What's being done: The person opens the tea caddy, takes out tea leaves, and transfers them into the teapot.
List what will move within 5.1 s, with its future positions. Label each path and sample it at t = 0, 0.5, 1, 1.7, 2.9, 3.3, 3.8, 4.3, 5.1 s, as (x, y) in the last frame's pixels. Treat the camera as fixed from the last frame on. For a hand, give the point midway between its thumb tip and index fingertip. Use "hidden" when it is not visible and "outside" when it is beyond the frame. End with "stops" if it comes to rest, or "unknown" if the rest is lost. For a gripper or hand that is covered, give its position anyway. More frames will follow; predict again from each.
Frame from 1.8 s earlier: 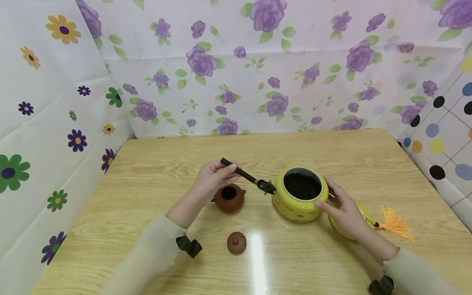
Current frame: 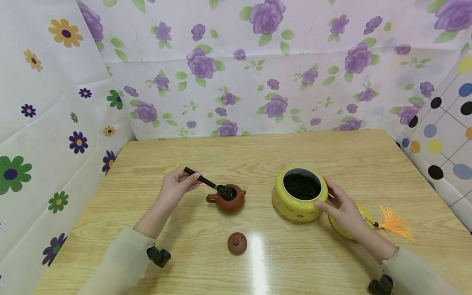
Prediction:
dark tea scoop: (209, 183) (212, 182) (216, 182) (211, 174) (253, 165) (271, 165) (290, 165) (295, 175) (295, 179)
left hand: (197, 173) (203, 173) (210, 174) (201, 164) (240, 155) (261, 155) (284, 156) (293, 170) (293, 180)

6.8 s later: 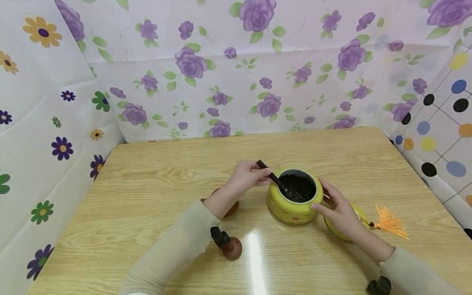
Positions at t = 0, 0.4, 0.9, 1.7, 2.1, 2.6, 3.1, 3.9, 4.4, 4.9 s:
dark tea scoop: (277, 181) (276, 180) (274, 178) (272, 179) (272, 177) (261, 175) (231, 171) (205, 178) (202, 183) (208, 185)
left hand: (267, 171) (266, 168) (265, 167) (259, 168) (257, 167) (245, 165) (217, 161) (192, 170) (191, 173) (202, 175)

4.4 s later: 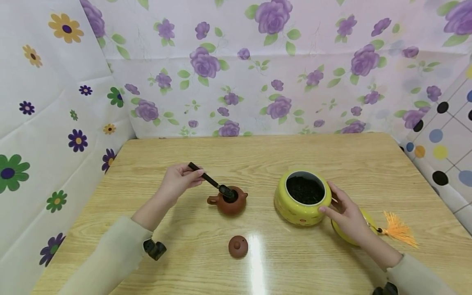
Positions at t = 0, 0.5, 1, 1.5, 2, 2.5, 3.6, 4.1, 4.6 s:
dark tea scoop: (212, 181) (218, 183) (218, 183) (208, 177) (193, 183) (191, 198) (196, 210) stops
left hand: (201, 171) (213, 173) (214, 174) (198, 166) (182, 170) (181, 185) (187, 198) (184, 197) (185, 195)

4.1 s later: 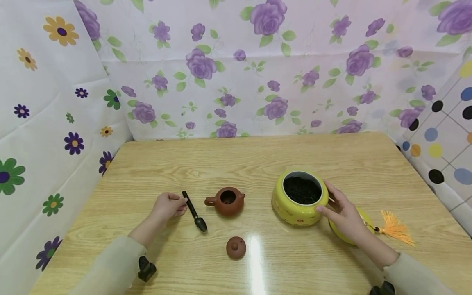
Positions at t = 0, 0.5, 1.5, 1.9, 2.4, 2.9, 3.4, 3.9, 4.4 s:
left hand: (182, 198) (182, 196) (185, 177) (199, 179) (213, 186) (219, 195) stops
right hand: (314, 192) (315, 192) (293, 199) (271, 212) (248, 225) (234, 235) (229, 244) stops

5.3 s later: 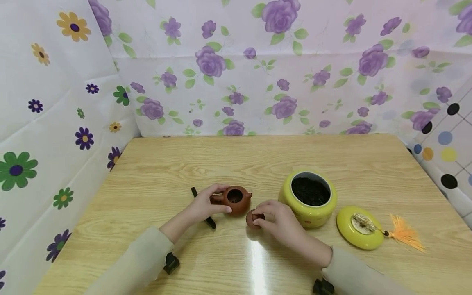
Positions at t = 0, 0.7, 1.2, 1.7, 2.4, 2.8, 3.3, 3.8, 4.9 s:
small brown teapot lid: (255, 219) (244, 198) (234, 195) stops
left hand: (229, 196) (228, 195) (228, 195) (229, 195) (229, 195) (228, 194) (239, 188) (256, 185) (286, 186)
right hand: (250, 217) (239, 196) (231, 190) (229, 191) (230, 192) (236, 193) (257, 191) (291, 190) (340, 207)

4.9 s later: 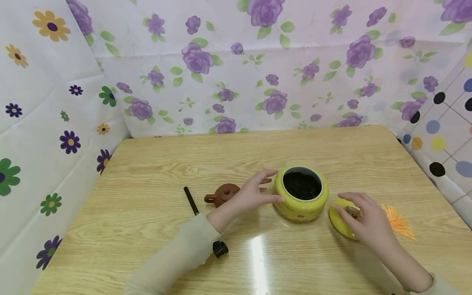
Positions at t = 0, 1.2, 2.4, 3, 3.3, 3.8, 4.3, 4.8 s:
yellow caddy lid with orange tassel: (352, 219) (352, 218) (351, 218) (349, 217) (348, 213) (352, 206) (348, 194) (329, 183)
right hand: (330, 201) (348, 213) (348, 211) (345, 209) (347, 204) (353, 198) (349, 187) (330, 177)

